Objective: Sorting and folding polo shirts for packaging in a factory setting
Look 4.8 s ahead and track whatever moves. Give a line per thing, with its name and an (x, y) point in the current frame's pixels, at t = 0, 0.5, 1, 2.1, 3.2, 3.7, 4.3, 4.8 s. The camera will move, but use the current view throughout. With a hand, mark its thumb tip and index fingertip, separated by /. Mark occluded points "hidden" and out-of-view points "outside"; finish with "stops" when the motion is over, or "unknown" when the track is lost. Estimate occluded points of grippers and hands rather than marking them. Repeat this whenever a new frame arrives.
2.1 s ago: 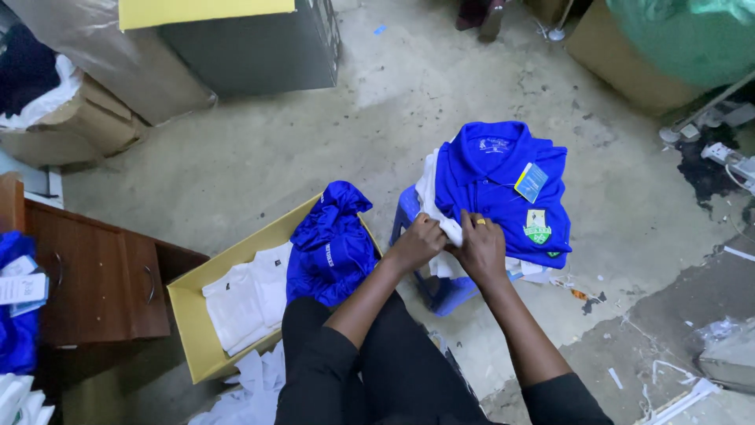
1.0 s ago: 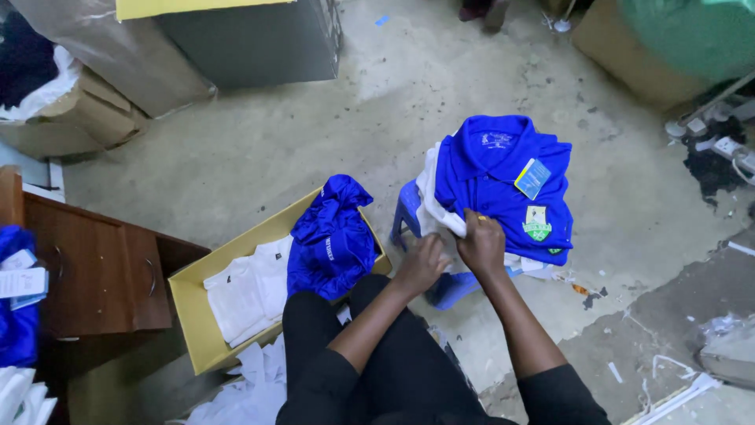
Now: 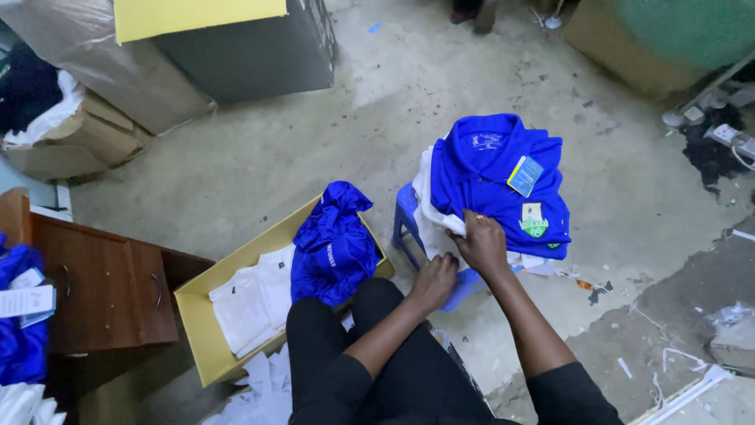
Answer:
blue polo shirt with white lettering: (332, 257) (332, 257) (332, 257) (332, 257) (371, 360) (379, 357) (387, 354) (378, 377)
left hand: (459, 272)/(457, 264) (451, 242)/(455, 241) (439, 255)/(430, 271) (430, 259)/(432, 261) outside outside outside outside
right hand: (450, 235)/(462, 214) (464, 251)/(463, 216) (455, 244)/(456, 217) (439, 255)/(451, 229) (395, 373)/(385, 362) unknown

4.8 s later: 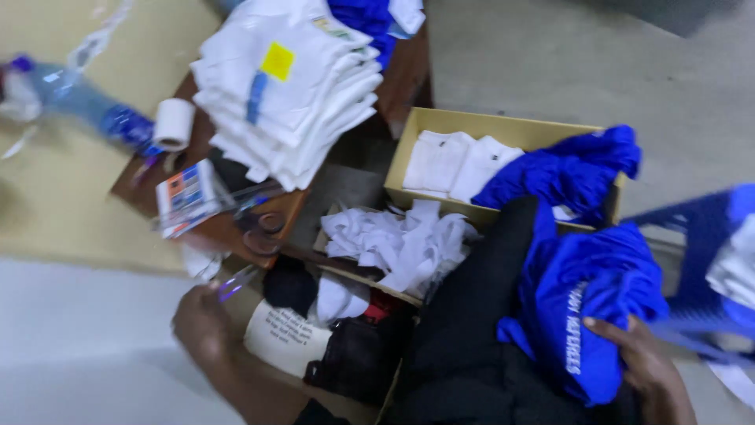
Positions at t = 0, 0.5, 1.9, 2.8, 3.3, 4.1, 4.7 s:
small purple thread snips: (236, 284) (585, 309) (589, 333) (597, 330) (599, 350) (609, 312) (607, 310)
left hand: (210, 288)/(215, 292) (564, 305)/(588, 299) (576, 341)/(592, 328) (587, 337)/(600, 329) (597, 373)/(613, 342) (592, 322)/(602, 306) (594, 321)/(603, 306)
right hand: (586, 324)/(583, 300) (603, 327)/(597, 310) (615, 326)/(619, 320) (614, 328)/(619, 322) (634, 320)/(614, 315) (628, 323)/(632, 322) (626, 322)/(631, 326)

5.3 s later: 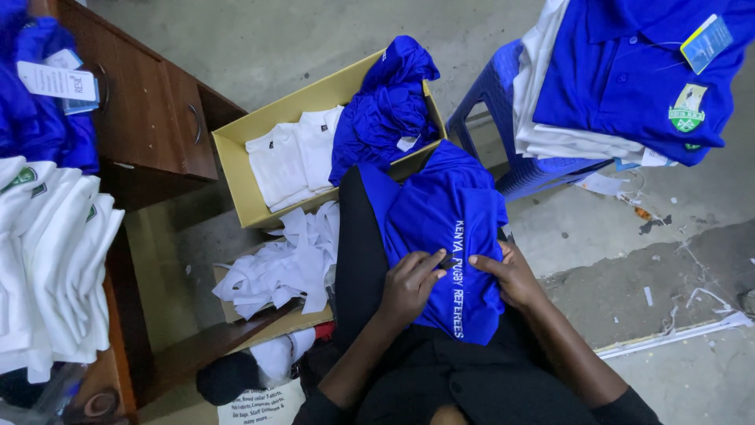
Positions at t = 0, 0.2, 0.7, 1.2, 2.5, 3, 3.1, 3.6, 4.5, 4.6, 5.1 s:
small purple thread snips: (442, 263) (442, 263) (441, 258) (470, 288) (461, 238) stops
left hand: (444, 270)/(446, 251) (442, 270)/(445, 256) (439, 265)/(442, 251) (471, 296)/(479, 270) (462, 248)/(470, 227) (460, 244)/(465, 225) stops
right hand: (464, 258)/(468, 255) (464, 258)/(467, 254) (465, 262)/(467, 256) (492, 232)/(483, 218) (479, 220)/(479, 213) (480, 224)/(480, 213) (480, 224)/(482, 214) (480, 224)/(481, 216) stops

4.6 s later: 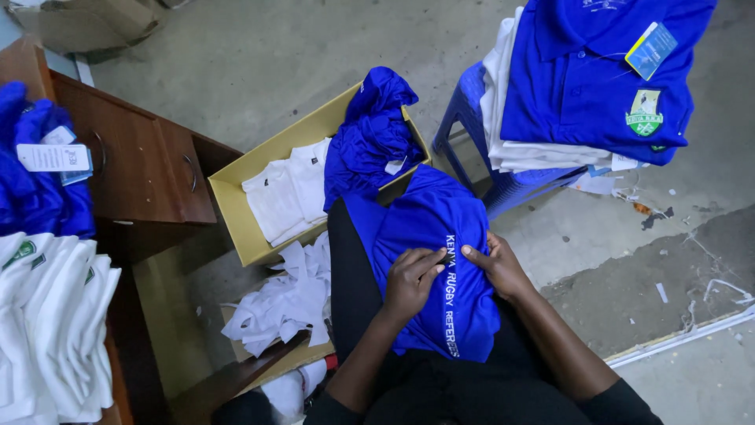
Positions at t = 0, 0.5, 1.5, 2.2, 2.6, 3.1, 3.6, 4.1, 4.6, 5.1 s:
blue polo shirt with white lettering: (431, 262) (429, 261) (430, 258) (428, 260) (428, 259) (427, 260) (434, 267) (426, 266) (436, 269) (434, 234)
small purple thread snips: (440, 261) (438, 260) (438, 256) (436, 257) (437, 257) (434, 257) (427, 265) (420, 272) (385, 217) (356, 170)
left hand: (442, 265)/(448, 249) (440, 265)/(445, 249) (439, 261)/(443, 246) (437, 261)/(443, 247) (438, 260)/(443, 246) (437, 260)/(441, 248) (452, 282)/(448, 253) (434, 275)/(428, 248) (378, 236)/(379, 223) (396, 151)/(396, 136)
right hand: (459, 246)/(462, 238) (459, 247)/(462, 239) (459, 248)/(462, 235) (458, 249)/(460, 236) (455, 251)/(456, 237) (454, 253)/(456, 240) (483, 192)/(475, 184) (446, 293)/(451, 286) (474, 320)/(453, 303) (426, 288)/(418, 247)

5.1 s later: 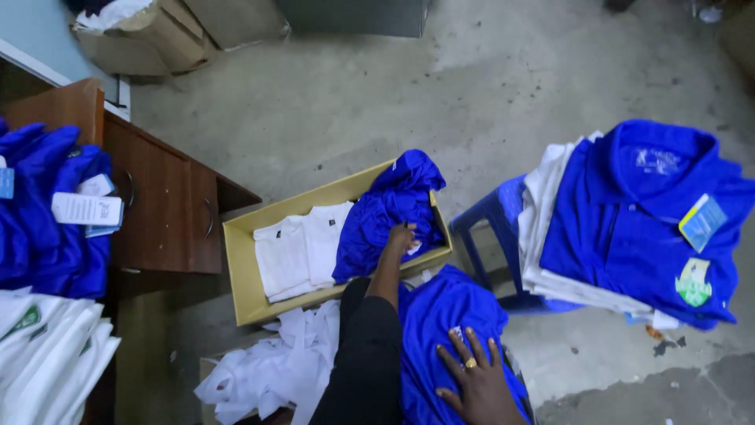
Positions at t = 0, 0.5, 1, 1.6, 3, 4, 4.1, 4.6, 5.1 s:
blue polo shirt with white lettering: (454, 336) (466, 330) outside stops
blue polo shirt with crest and tag: (380, 230) (398, 218) (404, 352) outside (457, 402) outside outside outside outside
small purple thread snips: (385, 255) (364, 208) outside hidden hidden hidden hidden hidden hidden
left hand: (419, 231)/(421, 216) (368, 191)/(371, 186) outside outside outside/(453, 394) outside outside outside outside
right hand: (438, 394)/(436, 348) (453, 379)/(449, 344) (454, 378)/(451, 343) (506, 346)/(528, 368) (448, 398)/(436, 390) outside outside outside (523, 282)/(533, 297)

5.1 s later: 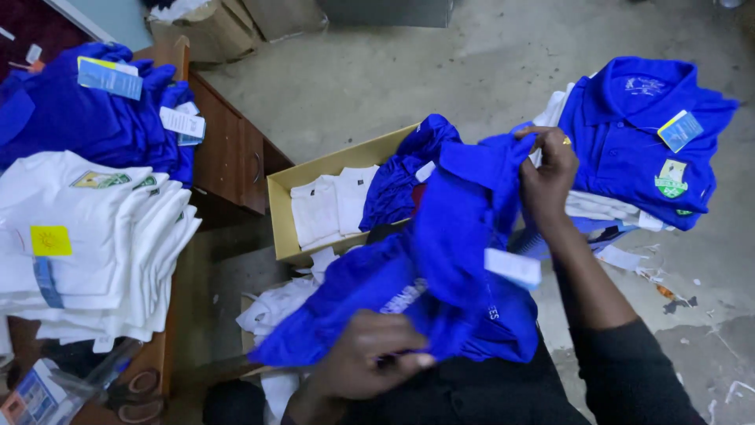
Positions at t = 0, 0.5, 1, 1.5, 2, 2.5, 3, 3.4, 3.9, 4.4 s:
blue polo shirt with white lettering: (495, 321) (495, 321) (495, 321) (495, 321) (474, 280) (459, 298) (441, 337) stops
blue polo shirt with crest and tag: (436, 254) (483, 273) (482, 275) (402, 295) (396, 290) (421, 260) (406, 275) (423, 262) (405, 287) (439, 258)
small purple thread snips: hidden (456, 285) (419, 284) (386, 284) (357, 284) hidden hidden hidden hidden (315, 265)
left hand: (433, 360)/(428, 355) (473, 303)/(467, 262) (472, 347)/(483, 334) (427, 304)/(403, 266) (362, 274)/(369, 273) (381, 252)/(391, 256) (353, 277)/(365, 269) (354, 275)/(366, 271) (322, 278)/(337, 276) (327, 268)/(341, 255)
right hand: (524, 148)/(531, 156) (464, 233)/(466, 239) (434, 336)/(440, 336) (393, 392)/(407, 377) (489, 252)/(520, 248) (398, 327)/(391, 326) (442, 293)/(451, 259) (473, 216)/(466, 209) (446, 347)/(434, 341) (531, 268)/(538, 235)

